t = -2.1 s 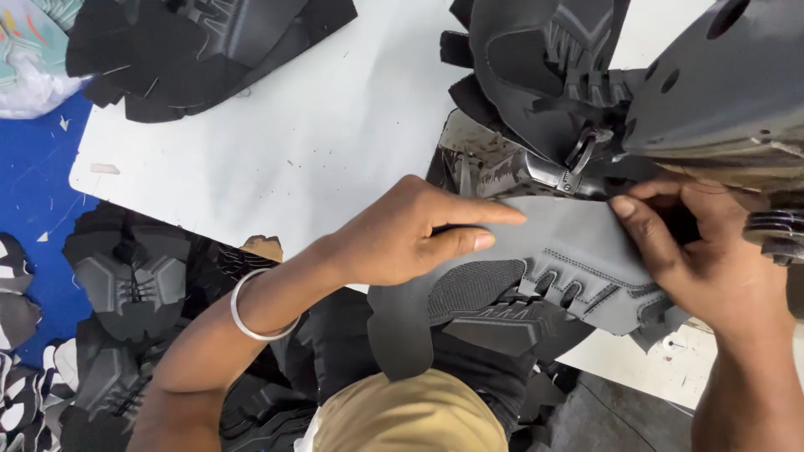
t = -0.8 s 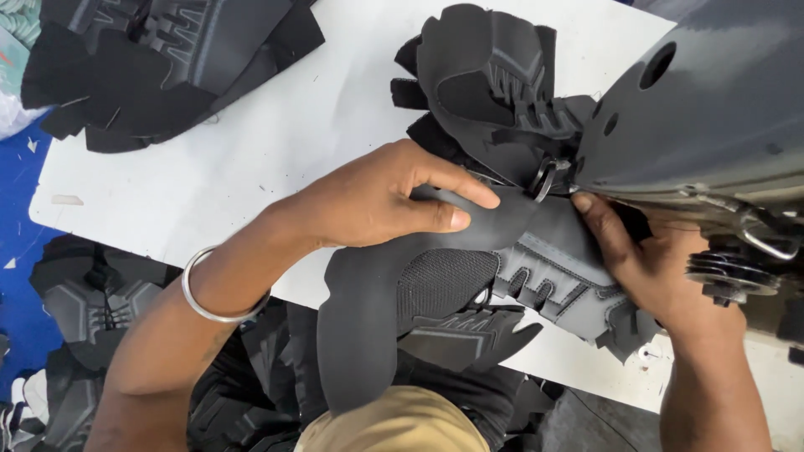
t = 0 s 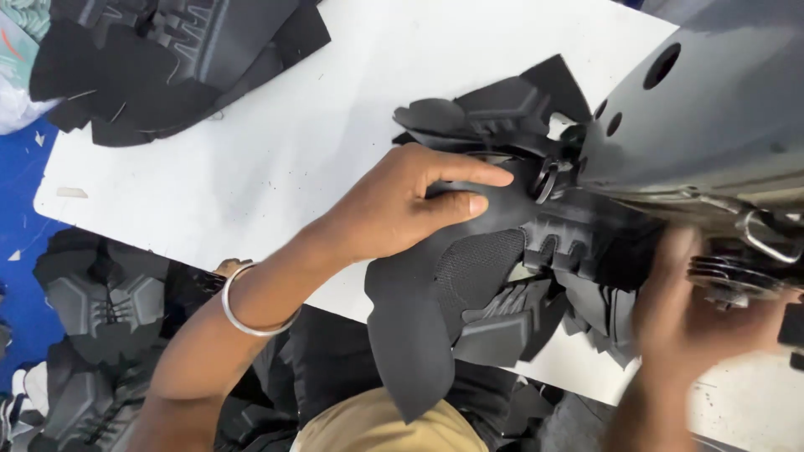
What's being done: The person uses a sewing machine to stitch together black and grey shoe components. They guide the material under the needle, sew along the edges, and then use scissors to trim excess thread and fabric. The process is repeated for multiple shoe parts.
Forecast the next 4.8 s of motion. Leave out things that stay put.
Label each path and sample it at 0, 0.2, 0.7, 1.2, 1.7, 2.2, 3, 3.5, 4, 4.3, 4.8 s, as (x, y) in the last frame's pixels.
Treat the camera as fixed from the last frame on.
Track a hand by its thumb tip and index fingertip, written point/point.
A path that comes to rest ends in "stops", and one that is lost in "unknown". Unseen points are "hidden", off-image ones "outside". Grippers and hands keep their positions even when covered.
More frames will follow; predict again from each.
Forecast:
black and grey shoe upper with toe cap: (521, 257) (528, 259) (549, 248) (579, 225) (579, 212) (577, 215) (566, 215) (566, 215) (566, 215) (566, 215) (575, 229)
black and grey shoe upper with toe cap: (496, 113) (496, 113) (496, 113) (496, 113) (496, 113) (496, 113) (496, 113) (438, 137) (397, 105) (407, 39) hidden
black-handled scissors: hidden hidden hidden hidden (418, 291) (418, 291) (449, 348) (433, 279) (428, 253) (418, 227) (418, 227)
left hand: (485, 205)/(507, 178) (489, 204)/(514, 176) (496, 202)/(517, 168) (516, 212)/(514, 177) (521, 203)/(521, 175) (518, 212)/(520, 183) (464, 225)/(455, 180) (425, 207)/(428, 198) (400, 167)/(403, 153) (435, 94)/(396, 24) (506, 240)/(521, 219)
right hand: (679, 238)/(746, 226) (427, 344)/(516, 273) (535, 355)/(517, 250) (612, 311)/(550, 244) (614, 274)/(563, 222) (431, 311)/(445, 300) (454, 343)/(454, 332) (432, 320)/(450, 279) (428, 267)/(448, 237) (476, 305)/(479, 285) (586, 254)/(562, 228)

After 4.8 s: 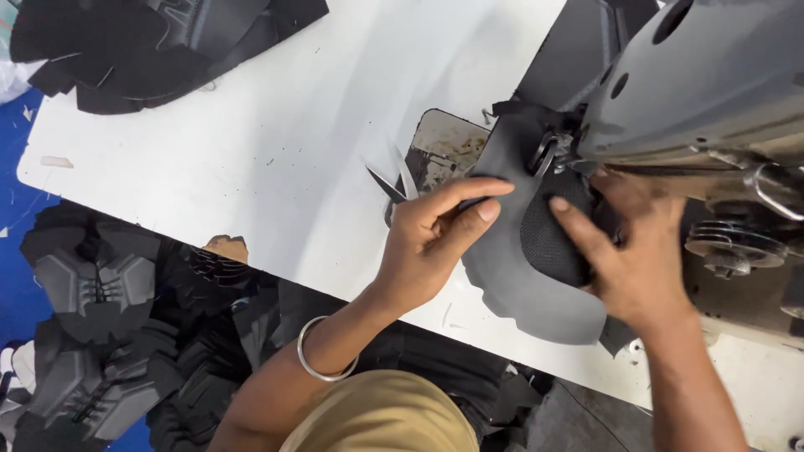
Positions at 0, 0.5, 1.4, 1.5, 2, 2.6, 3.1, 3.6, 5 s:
black and grey shoe upper with toe cap: (563, 201) (562, 193) (572, 190) (576, 188) (585, 191) (589, 200) (586, 206) (577, 208) (588, 197)
left hand: (494, 209)/(510, 189) (501, 212)/(509, 178) (515, 194)/(511, 157) (516, 218)/(511, 173) (517, 213)/(516, 174) (503, 287)/(521, 199) (509, 229)/(519, 216) (506, 222)/(507, 212) (506, 216)/(517, 202)
right hand: (573, 231)/(551, 203) (599, 278)/(554, 214) (624, 254)/(558, 182) (619, 260)/(560, 180) (629, 256)/(571, 179) (612, 266)/(583, 186) (615, 272)/(589, 192) (601, 269)/(588, 180) (578, 297)/(568, 192)

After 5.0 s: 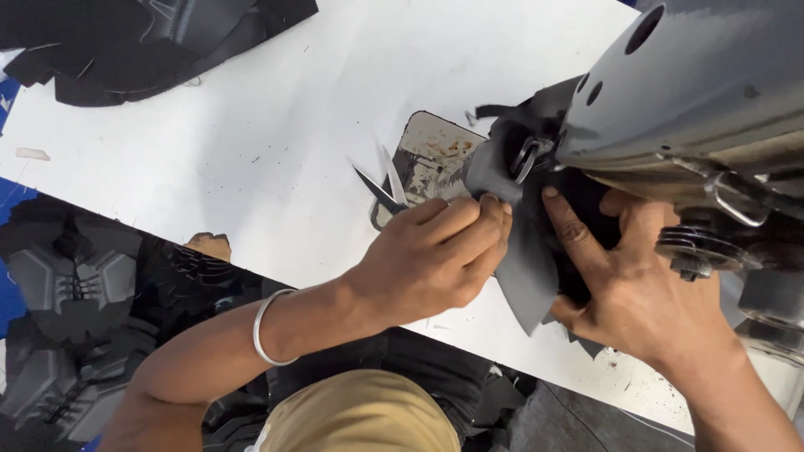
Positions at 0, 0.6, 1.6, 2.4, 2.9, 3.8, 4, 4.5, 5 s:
black and grey shoe upper with toe cap: (572, 201) (578, 211) (593, 211) (590, 221) (580, 226) (560, 244) (551, 236) (565, 240) (545, 231)
left hand: (489, 220)/(500, 206) (477, 228)/(494, 207) (479, 216)/(488, 208) (470, 214)/(485, 207) (461, 201)/(474, 192) (450, 188)/(481, 167) (443, 187)/(444, 158) (472, 193)/(445, 203) (458, 196)/(464, 183)
right hand: (566, 302)/(554, 196) (530, 302)/(553, 193) (501, 286)/(558, 190) (473, 297)/(559, 201) (442, 280)/(550, 196) (430, 269)/(552, 193) (511, 265)/(549, 226) (527, 267)/(552, 232) (516, 266)/(550, 233)

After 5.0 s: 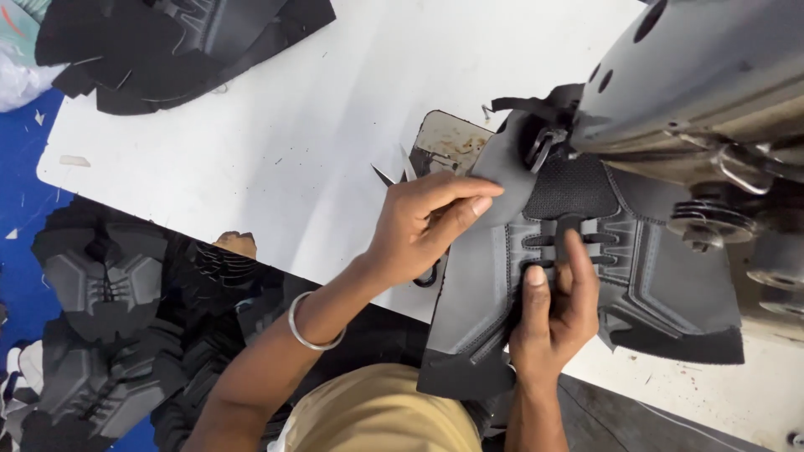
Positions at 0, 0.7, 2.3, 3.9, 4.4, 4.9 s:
black and grey shoe upper with toe cap: (565, 236) (582, 213) (581, 212) (605, 195) (567, 196) (581, 193)
left hand: (480, 200)/(486, 187) (500, 180)/(514, 158) (518, 123)/(549, 58) (527, 162)/(546, 149) (506, 191)/(515, 165) (512, 184)/(527, 163)
right hand: (535, 270)/(569, 239) (559, 243)/(580, 212) (526, 266)/(587, 230) (596, 394)/(656, 360) (579, 221)/(609, 192) (566, 234)/(612, 204)

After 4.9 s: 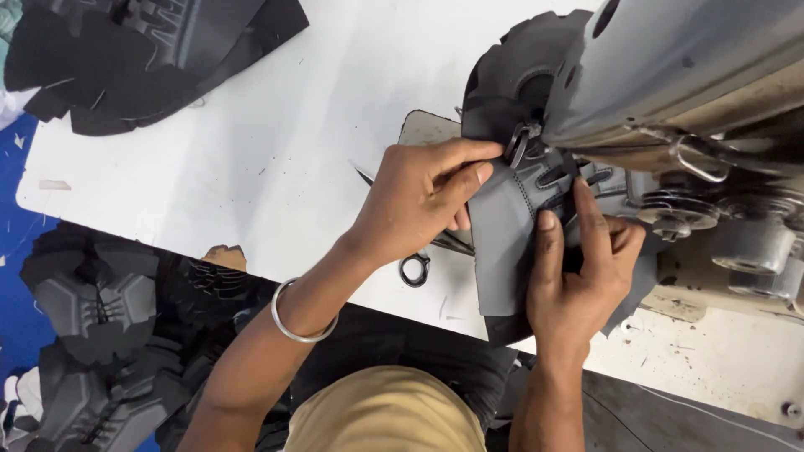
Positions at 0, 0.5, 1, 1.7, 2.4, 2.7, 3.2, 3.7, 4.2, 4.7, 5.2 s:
black and grey shoe upper with toe cap: (553, 176) (546, 176) (546, 161) (536, 124) (497, 68) (474, 59) (457, 62) (484, 63) (495, 52) (481, 33) (479, 70)
left hand: (487, 171)/(499, 151) (488, 172)/(501, 150) (498, 183)/(501, 151) (488, 133)/(502, 103) (439, 37)/outside (410, 37)/outside (409, 34)/outside (415, 31)/outside (409, 52)/outside (404, 56)/outside (403, 77)/(390, 32)
right hand: (542, 218)/(582, 185) (547, 212)/(584, 179) (573, 191)/(602, 168) (584, 155)/(601, 128) unknown

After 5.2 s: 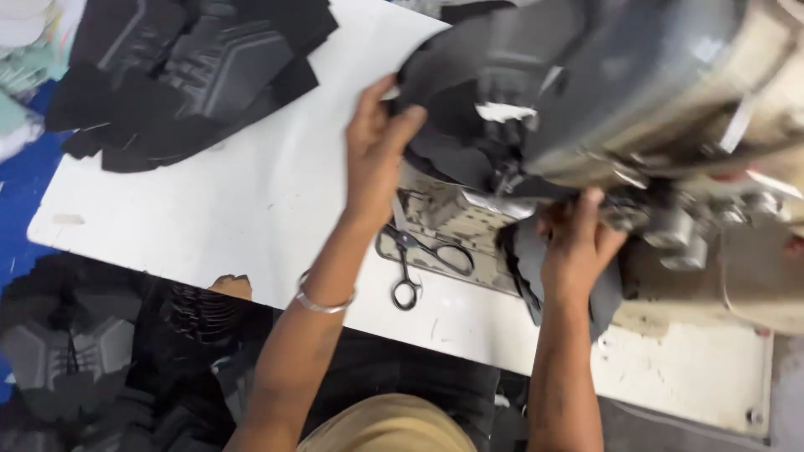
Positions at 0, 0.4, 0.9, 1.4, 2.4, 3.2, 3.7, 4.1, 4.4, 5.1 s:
black and grey shoe upper with toe cap: (484, 107) (487, 140) stops
black shoe upper with grey side panels: (170, 69) (170, 69) (170, 68) (179, 69) (491, 292) (487, 294) (485, 297) (477, 329) (490, 371) (518, 386)
grey curved toe cap piece: (572, 270) (610, 242) (599, 222) (564, 234) (462, 272) (423, 263) (418, 266) (458, 315) (471, 338) (476, 317)
left hand: (415, 112)/(401, 78) (356, 251)/(355, 241) (116, 109)/(52, 111) (32, 86)/(36, 60) (398, 270)/(405, 263) (398, 283)/(408, 262) (411, 271)/(397, 277) (420, 325)/(420, 307) (412, 350)/(409, 333) (447, 329)/(443, 311)
right hand: (595, 195)/(574, 213) (599, 249)/(630, 244) (598, 256)/(625, 255) unknown

